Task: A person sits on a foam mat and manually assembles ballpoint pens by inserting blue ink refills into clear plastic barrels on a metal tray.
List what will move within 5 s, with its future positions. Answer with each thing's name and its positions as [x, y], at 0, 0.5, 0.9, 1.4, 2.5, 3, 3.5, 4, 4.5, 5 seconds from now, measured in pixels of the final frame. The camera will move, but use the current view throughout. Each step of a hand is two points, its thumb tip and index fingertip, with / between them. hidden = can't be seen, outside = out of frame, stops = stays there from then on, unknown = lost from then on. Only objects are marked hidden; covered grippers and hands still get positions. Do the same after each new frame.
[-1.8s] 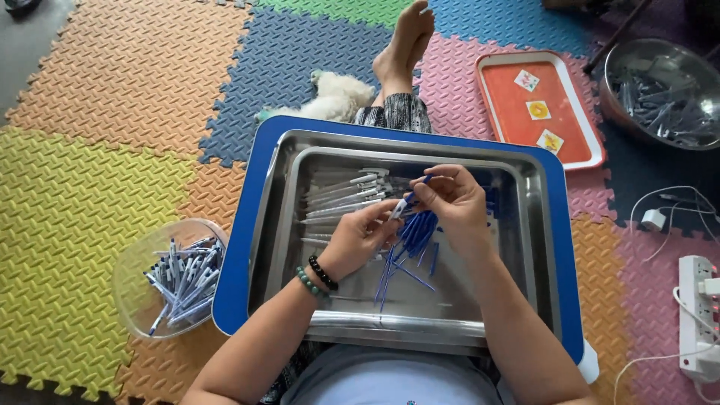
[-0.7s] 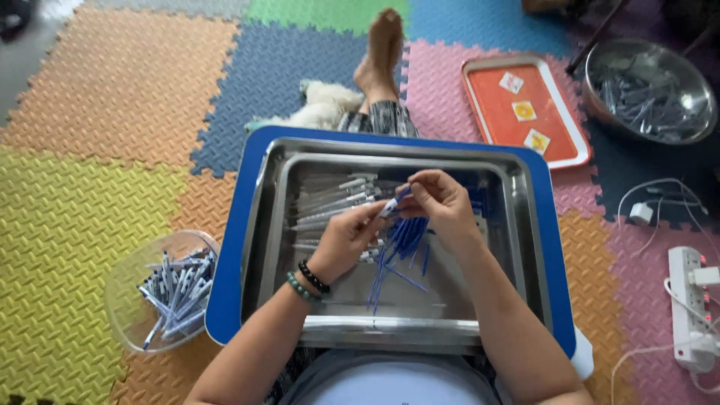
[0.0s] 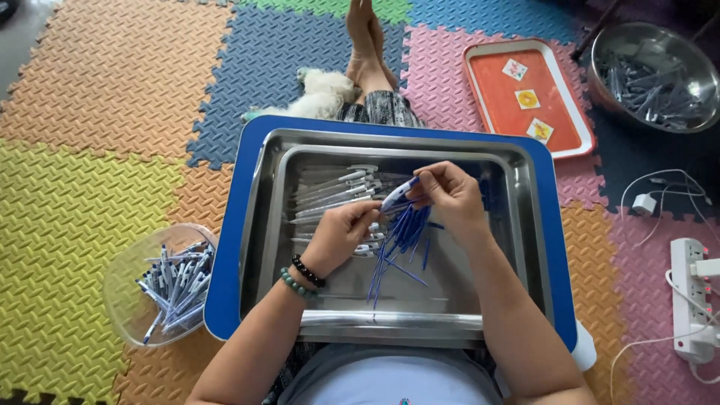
clear pen barrel with white clip: hidden hidden hidden hidden [343, 247] [345, 250] [389, 214] [387, 214] [365, 198] [375, 206]
blue ink refill: hidden hidden hidden hidden hidden hidden hidden hidden [375, 286] [405, 196]
left hand: [373, 215]/[382, 203] [374, 217]/[382, 206] [377, 219]/[384, 207] [379, 221]/[385, 209] [180, 242]/[171, 231] [337, 254]/[334, 247] [386, 228]/[391, 211] [384, 229]/[389, 213] [367, 210]/[368, 195] [376, 220]/[378, 205]
right hand: [425, 172]/[419, 174] [415, 182]/[410, 190] [415, 183]/[410, 191] [415, 178]/[417, 202] [393, 232]/[391, 229] [397, 215]/[393, 214] [414, 185]/[417, 175] [403, 194]/[401, 192] [386, 280]/[380, 272] [407, 200]/[411, 194]

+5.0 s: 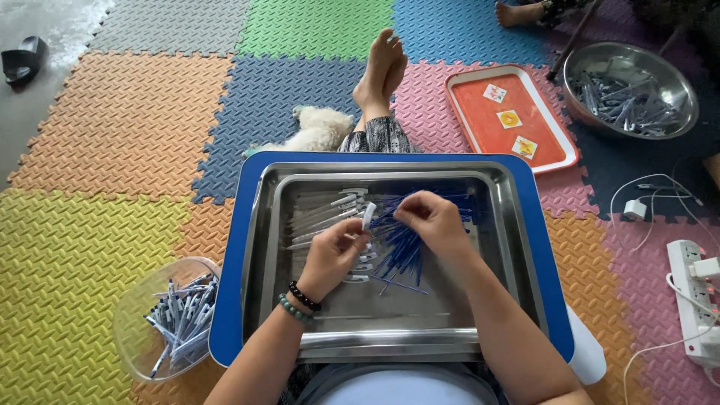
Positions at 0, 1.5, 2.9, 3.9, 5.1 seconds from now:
right hand: [397, 217]/[399, 211] [419, 206]/[415, 185] [400, 202]/[405, 186] [402, 198]/[399, 194] [394, 210]/[391, 211]

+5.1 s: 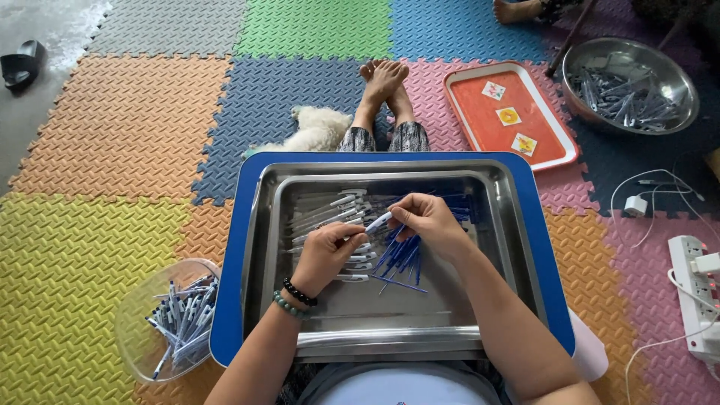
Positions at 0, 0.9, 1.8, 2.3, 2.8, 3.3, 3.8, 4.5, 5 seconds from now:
clear pen barrel with white clip: hidden hidden [369, 220] [378, 231] [362, 221] [372, 233] [376, 237] [361, 223] [365, 227]
blue ink refill: hidden hidden hidden hidden hidden [418, 188] [396, 206] hidden hidden
left hand: [363, 236]/[367, 230] [204, 262]/[197, 243] [361, 237]/[364, 220] [369, 250]/[374, 229] [357, 237]/[363, 217] [363, 249]/[372, 232] [367, 252]/[376, 236] [357, 234]/[363, 218] [359, 242]/[365, 222]
right hand: [395, 209]/[391, 210] [382, 236]/[386, 231] [395, 204]/[394, 192] [388, 208]/[390, 203] [393, 248]/[387, 245] [421, 188]/[447, 154] [399, 205]/[404, 185] [408, 263]/[409, 258] [402, 225]/[392, 215]

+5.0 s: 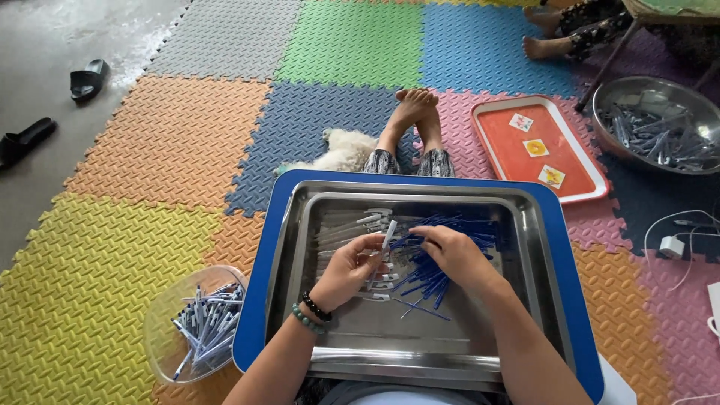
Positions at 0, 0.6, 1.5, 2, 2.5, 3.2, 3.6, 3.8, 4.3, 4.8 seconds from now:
clear pen barrel with white clip: [386, 242] [397, 257] [397, 254] [397, 252] [397, 251] [394, 253] [394, 253] [394, 252] [267, 236] hidden
left hand: [380, 257]/[386, 238] [385, 268]/[398, 247] [386, 267]/[396, 249] [385, 265]/[393, 253] [386, 264]/[395, 251] [384, 265]/[393, 252] [384, 264]/[393, 253] [383, 265]/[392, 253] [267, 255]/[265, 231] [218, 283]/[210, 267]
right hand: [422, 242]/[413, 232] [427, 220]/[430, 205] [422, 222]/[420, 223] [422, 225]/[420, 227] [423, 221]/[421, 223] [417, 232]/[414, 234] [416, 231]/[412, 233] [416, 231]/[411, 232] [404, 266]/[403, 265] [403, 266]/[403, 263]

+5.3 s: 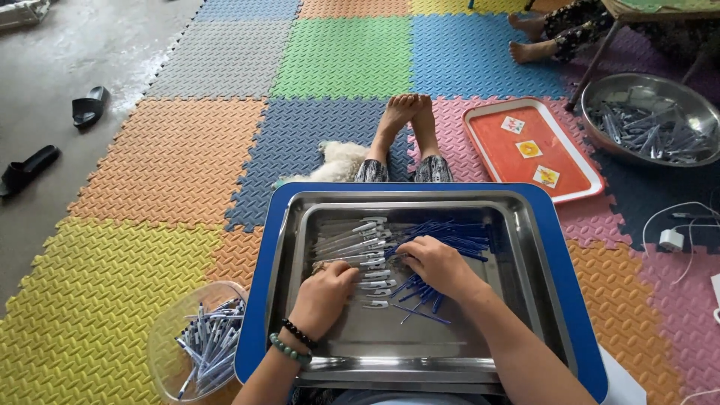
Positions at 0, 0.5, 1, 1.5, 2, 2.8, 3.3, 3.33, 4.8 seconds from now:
clear pen barrel with white clip: [362, 285] [363, 283] [393, 255] [399, 260] [399, 263] [373, 240] [371, 239] [370, 240] [399, 259]
blue ink refill: [422, 314] [422, 314] [422, 314] [422, 314] [422, 314] [422, 314] hidden hidden [425, 220]
left hand: [350, 285]/[354, 274] [351, 289]/[352, 279] [385, 278]/[396, 237] [396, 286]/[399, 249] [391, 287]/[397, 248] [378, 260]/[374, 232] [376, 257]/[372, 231] [376, 258]/[371, 231] [394, 280]/[399, 255]
right hand: [407, 260]/[400, 251] [408, 260]/[400, 252] [411, 242]/[410, 230] [413, 231]/[415, 223] [409, 239]/[411, 232] [407, 307]/[406, 301] [411, 317]/[410, 310] [413, 316]/[412, 310] [417, 228]/[412, 227]

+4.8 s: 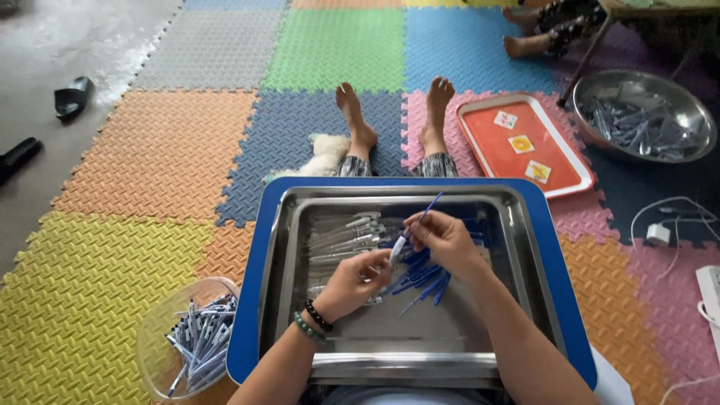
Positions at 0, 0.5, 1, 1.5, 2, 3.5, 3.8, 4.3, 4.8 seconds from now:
small blue pen plunger: hidden hidden hidden hidden [414, 217] [413, 223] [408, 234] hidden hidden
right hand: [412, 223]/[407, 223] [408, 236]/[416, 194] [422, 235]/[423, 228] [448, 259]/[450, 256] [418, 232]/[416, 210] [407, 231]/[414, 211] [410, 226]/[412, 211] [412, 223]/[408, 223] [412, 227]/[409, 233]

